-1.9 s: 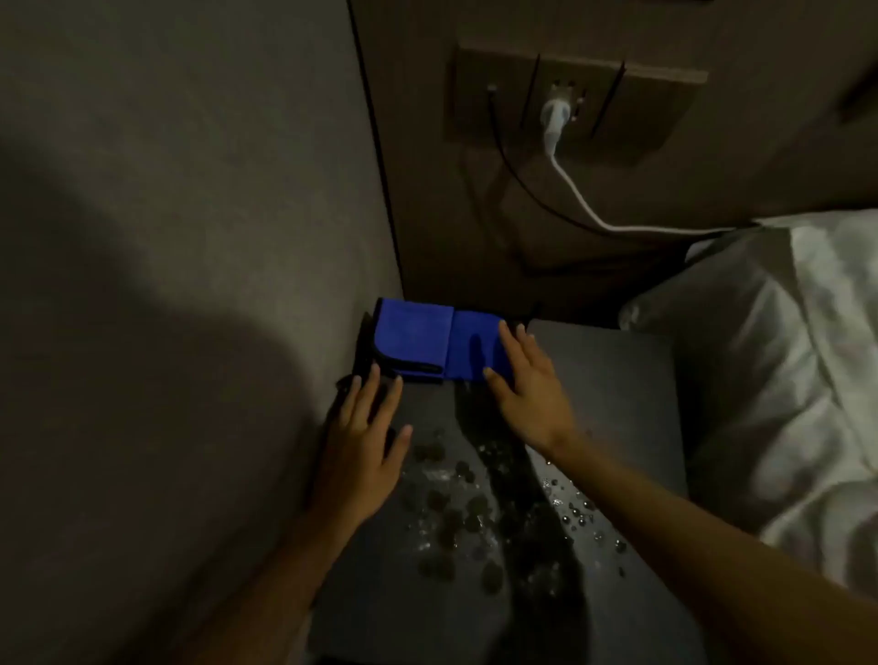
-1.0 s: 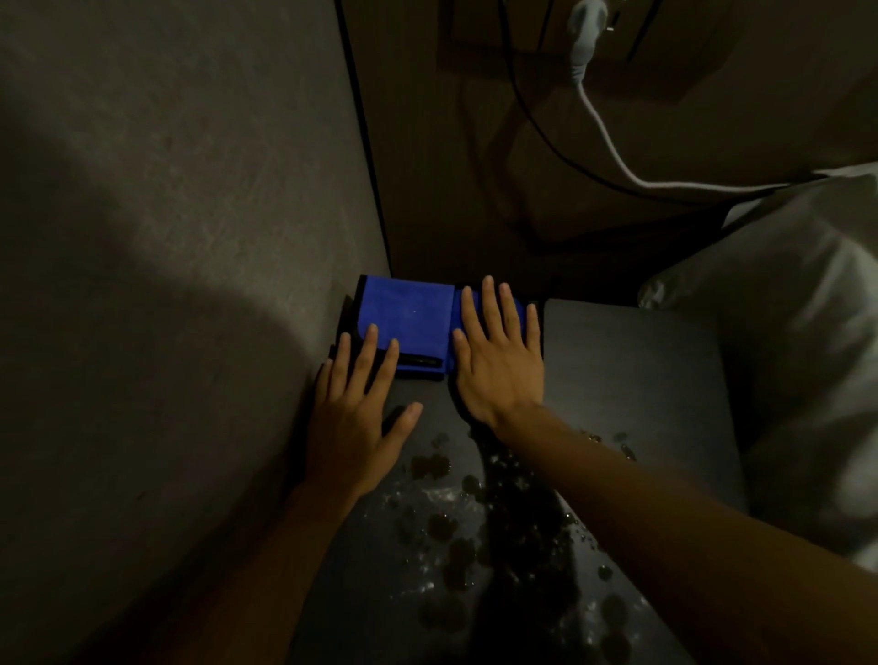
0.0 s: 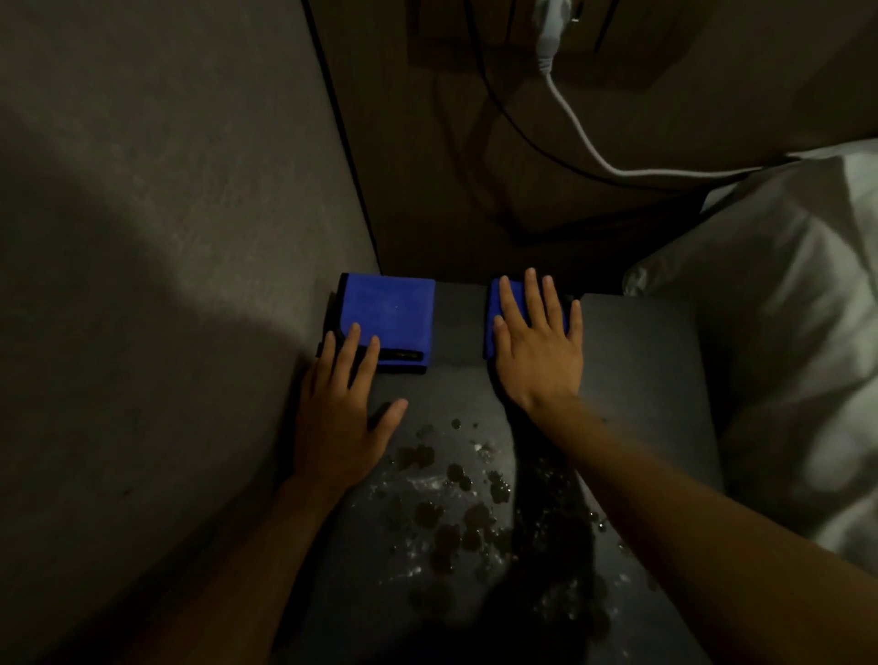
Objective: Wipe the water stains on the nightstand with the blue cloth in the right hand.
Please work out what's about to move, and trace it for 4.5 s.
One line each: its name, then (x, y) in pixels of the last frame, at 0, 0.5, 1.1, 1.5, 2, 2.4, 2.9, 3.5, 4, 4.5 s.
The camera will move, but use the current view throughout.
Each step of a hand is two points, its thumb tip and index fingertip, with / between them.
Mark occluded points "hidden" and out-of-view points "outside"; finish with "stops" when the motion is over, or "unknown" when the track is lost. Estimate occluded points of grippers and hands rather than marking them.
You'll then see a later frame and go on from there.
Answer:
folded blue cloth with black trim: (530, 321) (630, 325) (666, 347) (640, 381) (557, 388) (487, 410) (438, 431) (376, 424) (408, 464) (513, 454)
left hand: (401, 399)/(375, 341) (403, 396)/(375, 339) (408, 397)/(375, 338) (401, 394)/(373, 337) (394, 392)/(372, 338) (388, 388)/(373, 337) (385, 370)/(375, 333) (377, 365)/(375, 335) (367, 383)/(373, 335) (369, 403)/(373, 335)
right hand: (501, 318)/(509, 277) (604, 320)/(614, 281) (644, 345)/(660, 310) (612, 383)/(632, 341) (523, 392)/(542, 345) (448, 414)/(464, 360) (396, 432)/(415, 380) (329, 470)/(341, 398) (384, 494)/(355, 455) (502, 482)/(462, 445)

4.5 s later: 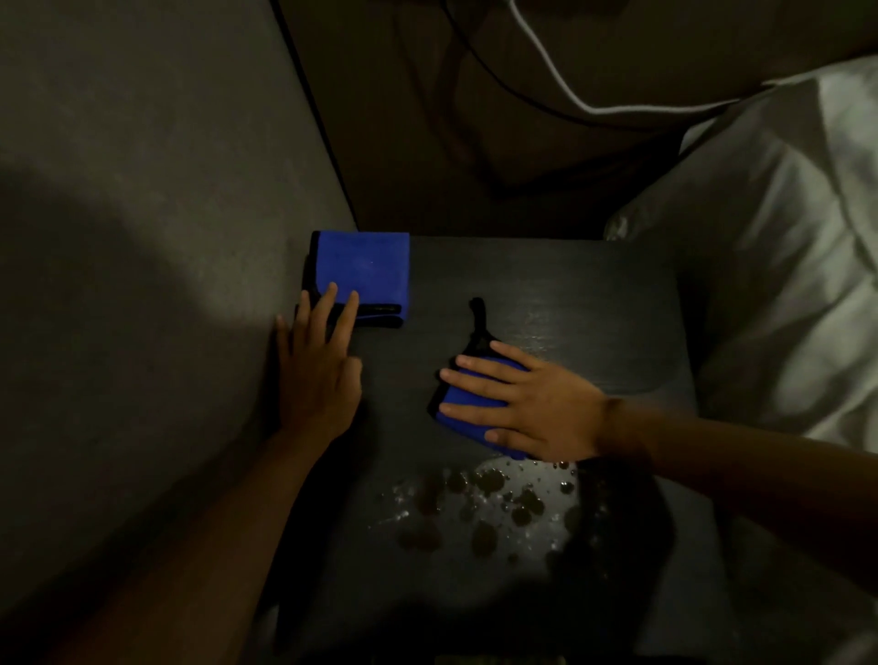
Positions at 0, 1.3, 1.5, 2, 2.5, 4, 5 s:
folded blue cloth with black trim: (494, 400) (607, 389) (637, 387) (658, 404) (646, 443) (507, 475) (475, 474)
right hand: (484, 427)/(443, 394) (592, 408)/(560, 368) (619, 399)/(593, 357) (626, 410)/(634, 363) (619, 443)/(642, 398) (484, 439)/(517, 393) (451, 456)/(505, 430)

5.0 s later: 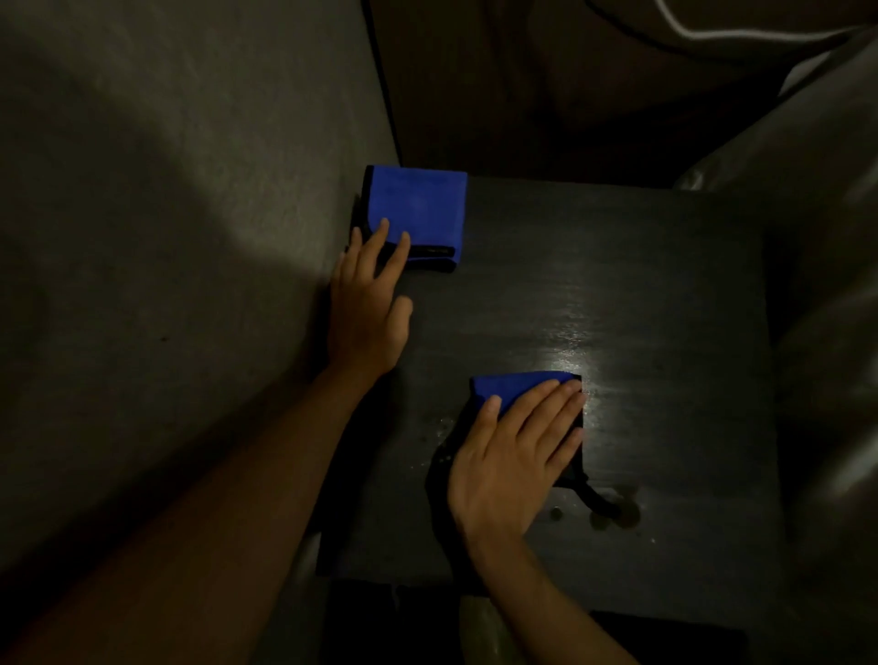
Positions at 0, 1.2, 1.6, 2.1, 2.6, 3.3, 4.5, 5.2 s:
folded blue cloth with black trim: (525, 425) (391, 459) (397, 450) (429, 461) (495, 480) (561, 481) (691, 486) (723, 501)
left hand: (395, 297)/(401, 233) (393, 284)/(398, 235) (395, 288)/(399, 233) (422, 300)/(400, 233) stops
right hand: (502, 404)/(558, 384) (380, 477)/(347, 453) (310, 471)/(324, 414) (356, 515)/(339, 449) (436, 542)/(409, 469) (518, 524)/(463, 478) (626, 497)/(587, 447) (695, 481)/(653, 433)

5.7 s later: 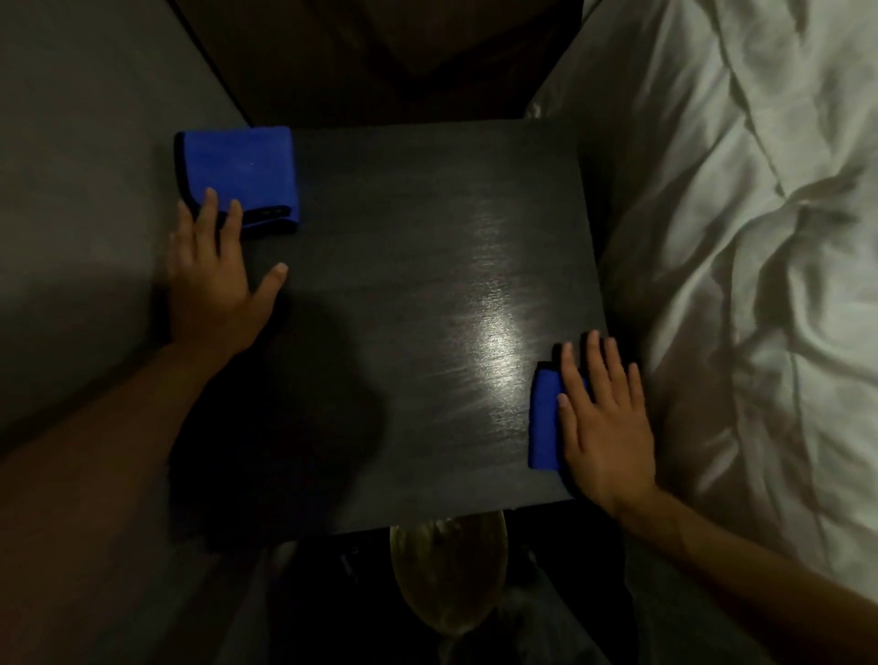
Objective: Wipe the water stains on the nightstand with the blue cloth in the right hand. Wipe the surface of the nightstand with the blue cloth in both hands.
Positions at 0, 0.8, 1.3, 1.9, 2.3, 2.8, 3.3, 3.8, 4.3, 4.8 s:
folded blue cloth with black trim: (584, 415) (557, 445) (512, 467) (392, 473) (316, 472) (253, 480) (252, 479) (237, 399) (248, 270) (252, 187)
folded blue cloth with black trim: (239, 180) (239, 180) (239, 180) (239, 180) (239, 180) (239, 180) (235, 177) (228, 156) (189, 53) outside
left hand: (279, 265)/(227, 199) (279, 264)/(227, 198) (282, 267)/(228, 200) (274, 265)/(225, 200) (250, 260)/(224, 200) (239, 246)/(227, 199) (266, 225)/(248, 189) (233, 175)/(238, 162) (182, 79)/(174, 49) (155, 27)/outside
right hand: (567, 392)/(572, 346) (535, 449)/(515, 399) (489, 445)/(511, 397) (367, 458)/(388, 402) (289, 472)/(295, 409) (207, 481)/(221, 416) (238, 526)/(197, 481) (202, 432)/(187, 384) (204, 299)/(204, 245) (213, 217)/(210, 175)

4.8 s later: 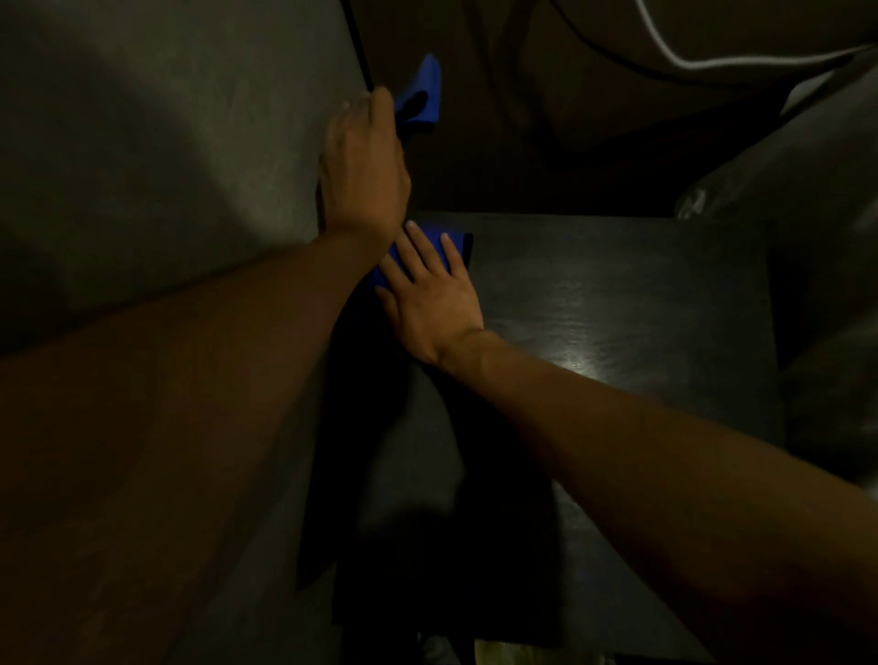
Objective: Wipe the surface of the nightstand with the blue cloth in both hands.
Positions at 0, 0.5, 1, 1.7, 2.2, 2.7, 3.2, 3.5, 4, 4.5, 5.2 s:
folded blue cloth with black trim: (405, 101) (423, 114) (534, 234) (524, 260) (548, 257) (616, 260) (679, 259) (720, 264) (728, 308) (621, 329) (535, 320)
left hand: (382, 130)/(380, 101) (393, 153)/(395, 111) (519, 275)/(531, 250) (452, 254)/(440, 211) (453, 253)/(440, 208) (451, 252)/(440, 208) (452, 252)/(440, 208) (452, 252)/(440, 209) (453, 251)/(441, 207) (452, 251)/(440, 207) (444, 270)/(437, 232)
right hand: (381, 289)/(382, 246) (387, 275)/(383, 239) (589, 181)/(589, 203) (479, 250)/(498, 200) (510, 249)/(516, 199) (572, 248)/(581, 200) (636, 240)/(649, 194) (677, 239)/(696, 194) (684, 283)/(718, 241) (571, 307)/(598, 258) (495, 327)/(510, 269)

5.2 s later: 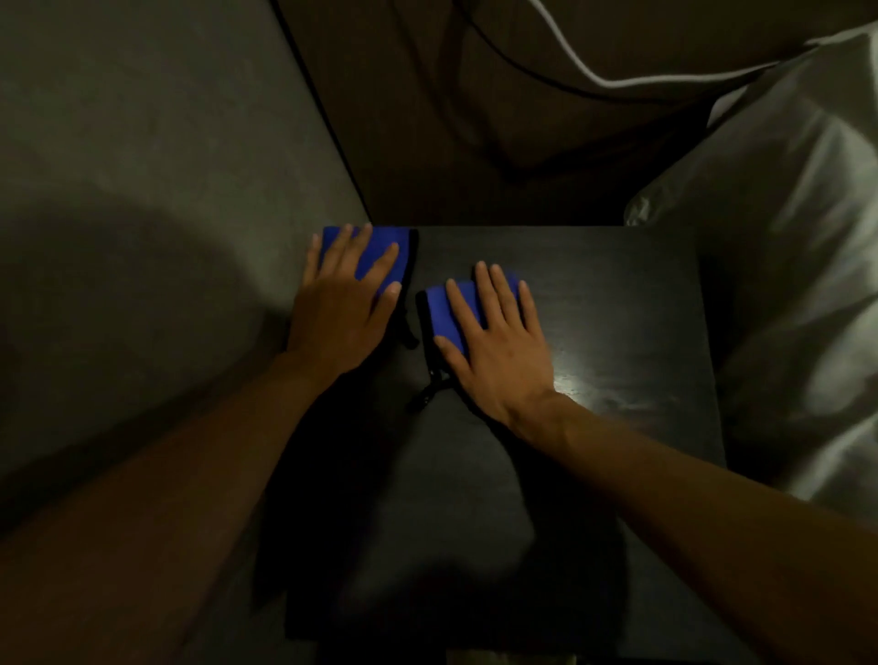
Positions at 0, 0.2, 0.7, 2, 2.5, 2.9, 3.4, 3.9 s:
folded blue cloth with black trim: (479, 326) (472, 338) (435, 373) (504, 388) (611, 368) (651, 373) (615, 434) (570, 444)
left hand: (390, 281)/(385, 246) (359, 316)/(361, 285) (343, 297)/(356, 295) (364, 332)/(360, 291) (373, 337)/(359, 289) (371, 334)/(358, 286) (378, 344)/(358, 292) (371, 342)/(357, 287)
right hand: (442, 335)/(456, 278) (441, 345)/(455, 289) (399, 377)/(419, 321) (494, 411)/(456, 367) (588, 378)/(584, 321) (618, 371)/(650, 323) (576, 410)/(631, 420) (548, 418)/(584, 371)

